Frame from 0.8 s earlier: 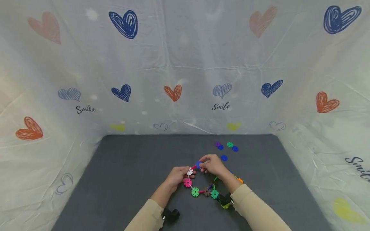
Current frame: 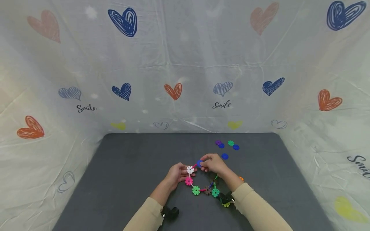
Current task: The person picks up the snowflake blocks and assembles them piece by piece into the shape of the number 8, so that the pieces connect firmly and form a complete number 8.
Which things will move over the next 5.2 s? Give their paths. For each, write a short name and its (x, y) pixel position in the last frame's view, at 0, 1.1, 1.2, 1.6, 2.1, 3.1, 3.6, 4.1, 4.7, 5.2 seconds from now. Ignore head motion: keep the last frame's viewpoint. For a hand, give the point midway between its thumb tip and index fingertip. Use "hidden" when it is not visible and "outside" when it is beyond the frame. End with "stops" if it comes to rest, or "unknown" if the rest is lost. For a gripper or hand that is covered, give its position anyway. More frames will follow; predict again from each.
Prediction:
blue snowflake block: (199, 164) (197, 163) (195, 164) (195, 165) (193, 164) (195, 166) stops
blue snowflake block: (225, 157) (225, 157) (225, 157) (224, 157) (201, 160) (198, 164) stops
blue snowflake block: (236, 148) (236, 148) (236, 148) (236, 148) (236, 148) (236, 148) (236, 147) (230, 147) (202, 164) (202, 165)
right hand: (199, 162) (202, 156) (210, 152) (224, 157) (201, 161) (198, 162) (235, 145) (228, 149) (201, 163) (201, 164)

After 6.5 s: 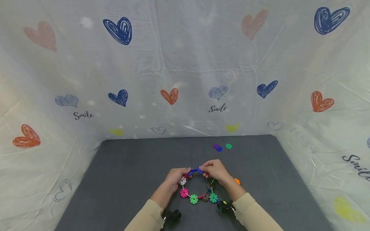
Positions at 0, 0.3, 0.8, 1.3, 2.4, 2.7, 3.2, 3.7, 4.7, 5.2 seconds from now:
blue snowflake block: (201, 171) (200, 169) (200, 169) (198, 168) (196, 170) (197, 172) (195, 174) (193, 170) stops
green snowflake block: (228, 146) (228, 146) (228, 146) (228, 146) (228, 146) (228, 146) (228, 148) (200, 167) (200, 170) (200, 172)
right hand: (199, 169) (198, 168) (198, 169) (198, 168) (195, 166) (211, 150) (228, 148) (199, 168) (200, 170) (216, 146)

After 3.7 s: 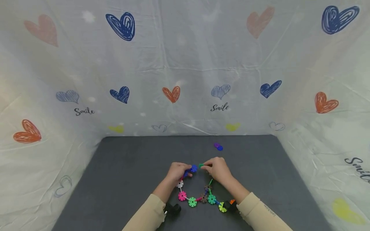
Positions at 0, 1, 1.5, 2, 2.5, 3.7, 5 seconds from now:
green snowflake block: (201, 166) (201, 169) (201, 170) (196, 169) (198, 168) (199, 171) (193, 170)
blue snowflake block: (220, 148) (220, 148) (221, 147) (220, 150) (222, 156) (203, 172) (199, 170)
purple snowflake block: (217, 146) (217, 146) (217, 146) (218, 150) (218, 156) (218, 156) (206, 172)
left hand: (190, 167) (192, 166) (190, 167) (195, 167) (197, 169) stops
right hand: (200, 167) (201, 169) (217, 145) (218, 150) (221, 161) (202, 172) (205, 174)

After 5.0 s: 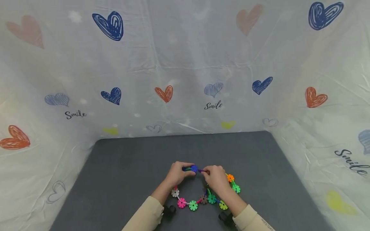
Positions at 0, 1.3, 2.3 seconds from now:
multicolored snowflake block chain: (206, 194) (206, 194) (202, 178)
left hand: (194, 169) (194, 168) (194, 178)

